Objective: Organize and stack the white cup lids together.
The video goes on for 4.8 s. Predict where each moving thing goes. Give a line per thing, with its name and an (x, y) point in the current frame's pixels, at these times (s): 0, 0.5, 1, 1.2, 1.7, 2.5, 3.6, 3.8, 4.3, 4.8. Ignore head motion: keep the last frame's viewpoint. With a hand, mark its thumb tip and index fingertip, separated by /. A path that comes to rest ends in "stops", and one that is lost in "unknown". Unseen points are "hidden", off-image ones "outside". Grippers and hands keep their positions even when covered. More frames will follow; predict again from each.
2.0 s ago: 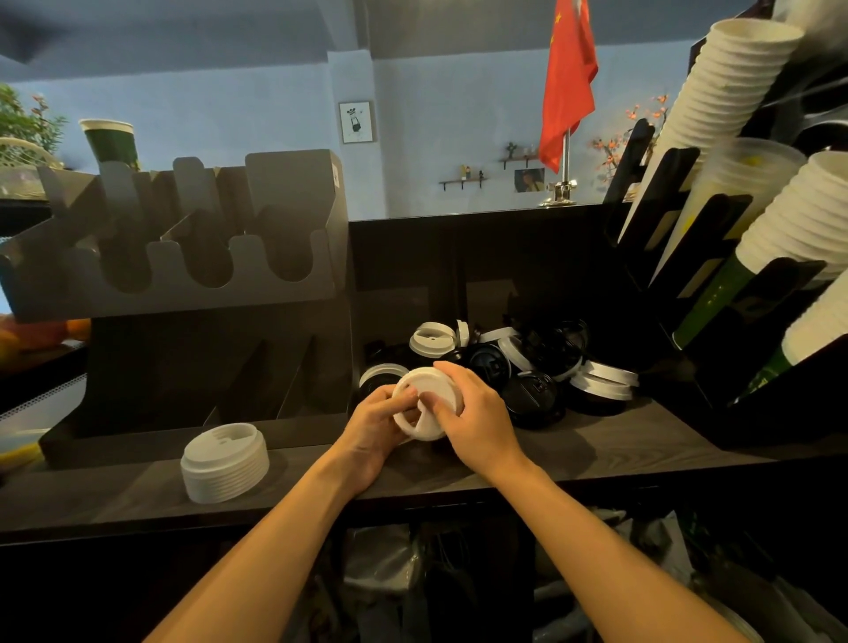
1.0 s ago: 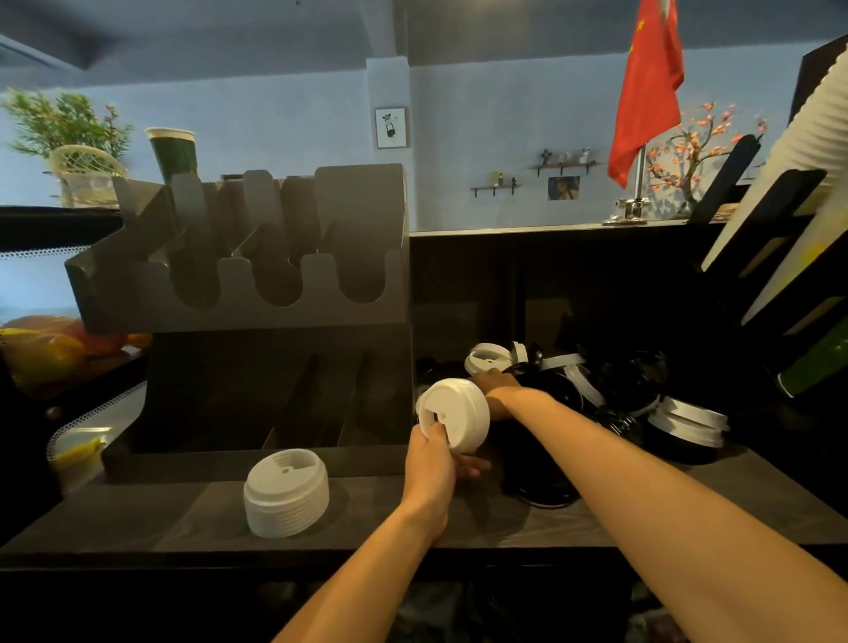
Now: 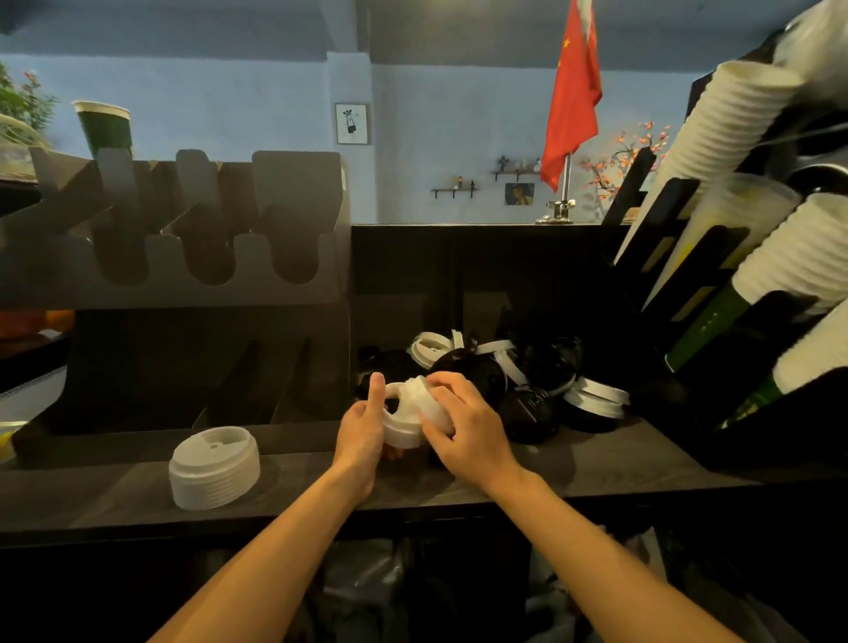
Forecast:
short stack of white lids: (401, 416) (408, 420) (416, 423) (415, 424) (415, 425) (418, 421) (419, 416) (419, 416) (429, 402) (432, 408)
left hand: (376, 373)/(393, 403) (398, 369)/(411, 390) (409, 394)/(417, 404) (410, 394)/(417, 402) (407, 402)/(414, 407) (420, 404)/(422, 401) (417, 414)/(420, 395) (420, 412)/(422, 393) (435, 415)/(423, 394) (427, 410)/(413, 389)
right hand: (423, 415)/(424, 386) (408, 432)/(412, 390) (398, 443)/(419, 377) (399, 443)/(417, 377) (404, 448)/(410, 383) (404, 448)/(413, 382) (437, 401)/(439, 375) (435, 400)/(440, 373) (447, 391)/(450, 366) (430, 382)/(435, 355)

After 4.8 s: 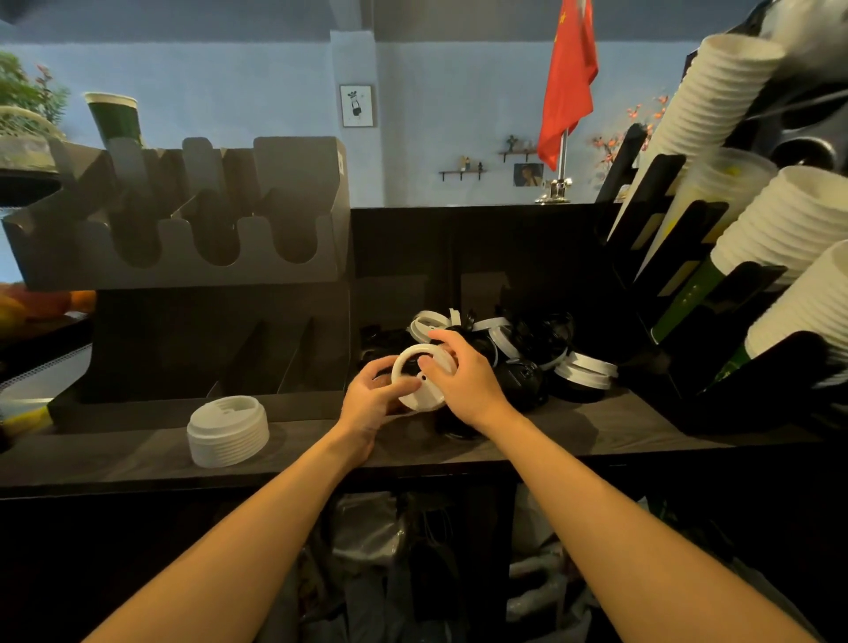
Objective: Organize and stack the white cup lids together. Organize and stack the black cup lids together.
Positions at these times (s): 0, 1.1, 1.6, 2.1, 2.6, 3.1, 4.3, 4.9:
short stack of white lids: (424, 378) (216, 378) (221, 402) stops
white cup lid: (424, 377) (217, 364) (222, 392) (220, 394) (215, 392) hidden hidden hidden
glossy black cup lid: hidden (384, 395) (384, 395) (384, 395) (384, 395) hidden (416, 375) (412, 373)
wide black cup lid: hidden (464, 419) (464, 419) (464, 419) (464, 419) hidden (465, 407) (479, 390)
left hand: (420, 380)/(408, 362) (177, 365)/(193, 363) (183, 388)/(200, 390) (185, 393)/(193, 388) (176, 376)/(173, 367) (404, 378)/(400, 363) (423, 382)/(394, 361) (416, 378)/(406, 361)
right hand: (422, 354)/(427, 329) (217, 411)/(256, 364) (210, 430)/(250, 377) (217, 433)/(254, 379) (241, 410)/(273, 373) (421, 377)/(429, 352) (446, 416)/(471, 377) (465, 415)/(490, 346)

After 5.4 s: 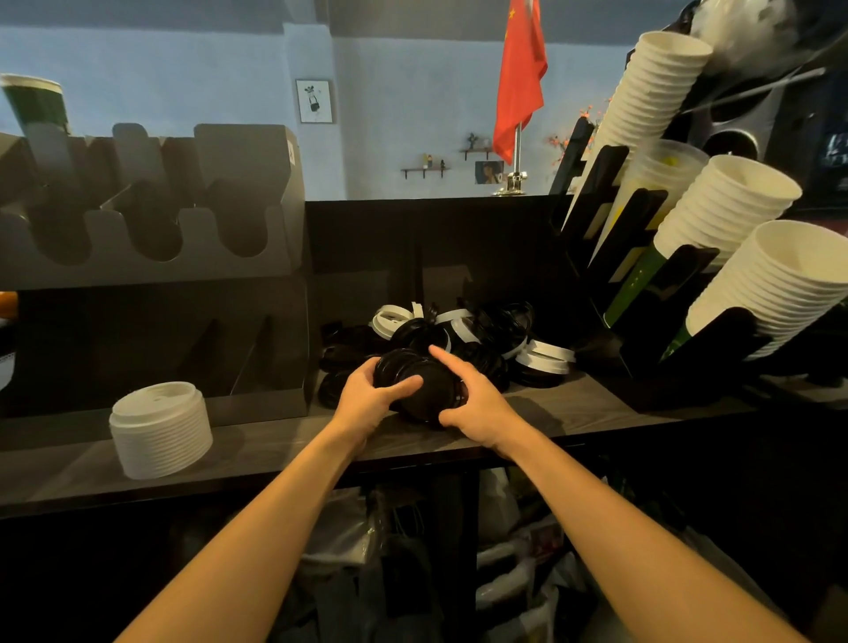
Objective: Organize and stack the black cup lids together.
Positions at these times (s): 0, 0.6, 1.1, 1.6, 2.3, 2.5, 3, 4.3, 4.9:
glossy black cup lid: (396, 375) (379, 368) (373, 369) (380, 361) (406, 373) (408, 371) (423, 367) (406, 368) (403, 354)
wide black cup lid: (429, 390) (443, 375) (418, 423) stops
black cup lid: hidden hidden (476, 362) (467, 369) (410, 367) (411, 366) (424, 363) (407, 364) (403, 350)
left hand: (421, 377)/(407, 361) (371, 361)/(372, 354) (384, 375)/(375, 361) (389, 360)/(383, 354) (414, 364)/(412, 356) (412, 375)/(409, 355) (424, 365)/(424, 356) (402, 347)/(400, 352) (386, 336)/(395, 344)
right hand: (439, 419)/(430, 346) (451, 374)/(457, 354) (430, 384)/(445, 365) (450, 382)/(462, 353) (415, 402)/(424, 345) (422, 382)/(432, 340) (444, 367)/(447, 334) (447, 367)/(475, 349) (451, 377)/(482, 363)

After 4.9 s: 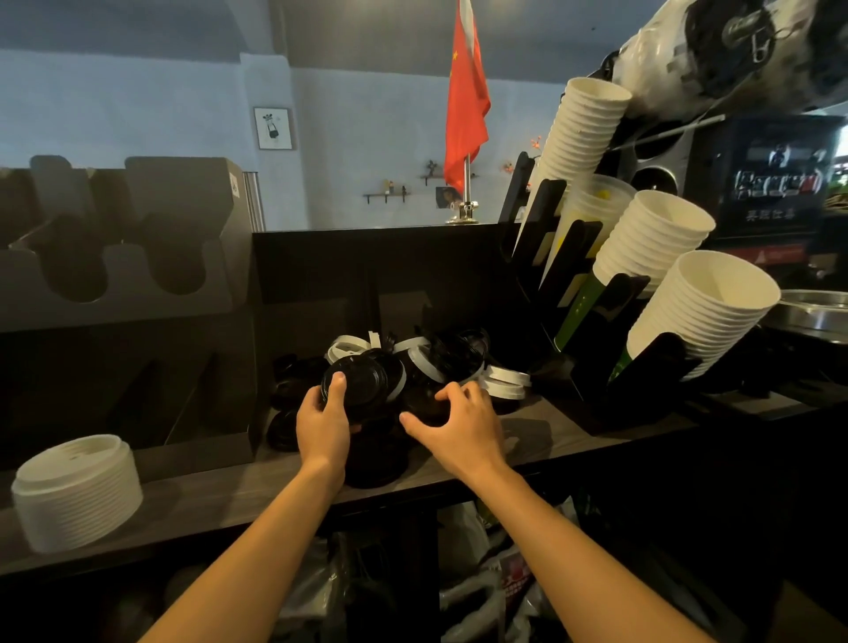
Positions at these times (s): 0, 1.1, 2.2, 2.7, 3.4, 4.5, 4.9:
glossy black cup lid: (355, 390) (335, 397) (312, 402) (314, 402) (285, 396) stops
black cup lid: (355, 386) (335, 393) (310, 398) (313, 398) (284, 392) stops
wide black cup lid: (428, 406) (434, 434) (453, 444) stops
black cup lid: hidden hidden (370, 395) (378, 391) (387, 401) hidden hidden
left hand: (336, 372)/(347, 379) (329, 377)/(330, 392) (293, 382)/(301, 394) (300, 388)/(306, 395) (260, 381)/(269, 396) (255, 383)/(270, 398) (262, 385)/(278, 398)
right hand: (405, 411)/(437, 394) (414, 417)/(431, 404) (355, 418)/(385, 363) (358, 412)/(397, 357) (358, 400)/(377, 374) (350, 413)/(352, 395) (338, 410)/(332, 389)

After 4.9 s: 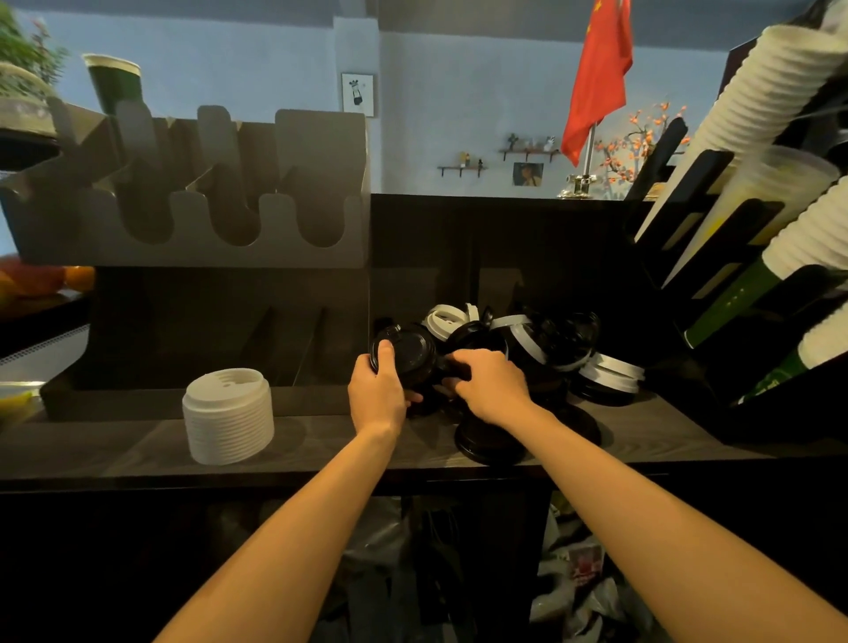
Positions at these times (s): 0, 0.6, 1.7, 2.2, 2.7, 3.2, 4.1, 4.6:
black cup lid: (453, 370) (437, 361) (432, 353) (438, 362) (452, 364) (450, 369) (386, 373) (380, 378)
left hand: (384, 341)/(395, 357) (401, 334)/(403, 351) (398, 355)/(419, 358) (416, 337)/(440, 352) (435, 352)/(430, 343) (440, 361)/(431, 350) (378, 354)/(372, 365) (362, 360)/(363, 377)
right hand: (450, 376)/(444, 355) (471, 386)/(453, 367) (400, 354)/(464, 332) (420, 348)/(466, 340) (448, 363)/(468, 330) (452, 369)/(466, 335) (419, 404)/(424, 376) (393, 415)/(415, 367)

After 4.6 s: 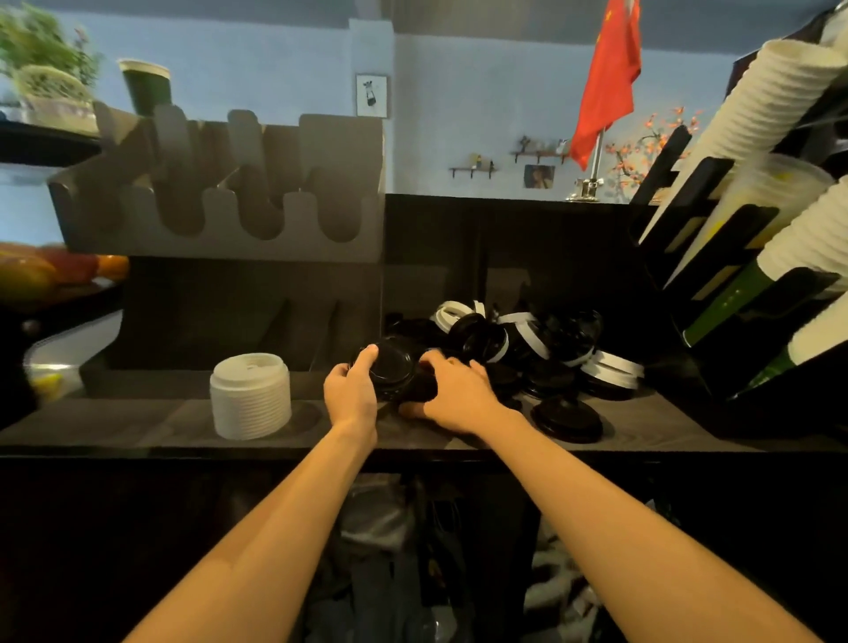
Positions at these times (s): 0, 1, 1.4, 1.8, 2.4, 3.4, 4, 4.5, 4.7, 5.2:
black cup lid: (421, 384) (424, 372) (423, 371) (430, 372) (428, 358) (467, 358) (479, 356) (479, 354) stops
black cup lid: hidden hidden hidden hidden hidden hidden (551, 335) (536, 339) stops
left hand: (373, 347)/(374, 363) (422, 356)/(420, 356) (426, 363)/(422, 357) (432, 364)/(426, 356) (437, 349)/(426, 346) (477, 351)/(463, 341) (489, 348)/(477, 344) (489, 346)/(474, 341) (487, 346)/(472, 341) (484, 347)/(467, 344)
right hand: (401, 399)/(422, 356) (408, 394)/(431, 335) (407, 397)/(432, 334) (433, 373)/(447, 336) (482, 322)/(485, 306) (540, 382)/(550, 369) (549, 341)/(564, 316) (532, 347)/(543, 342) (537, 331)/(545, 331) (545, 338)/(554, 312)

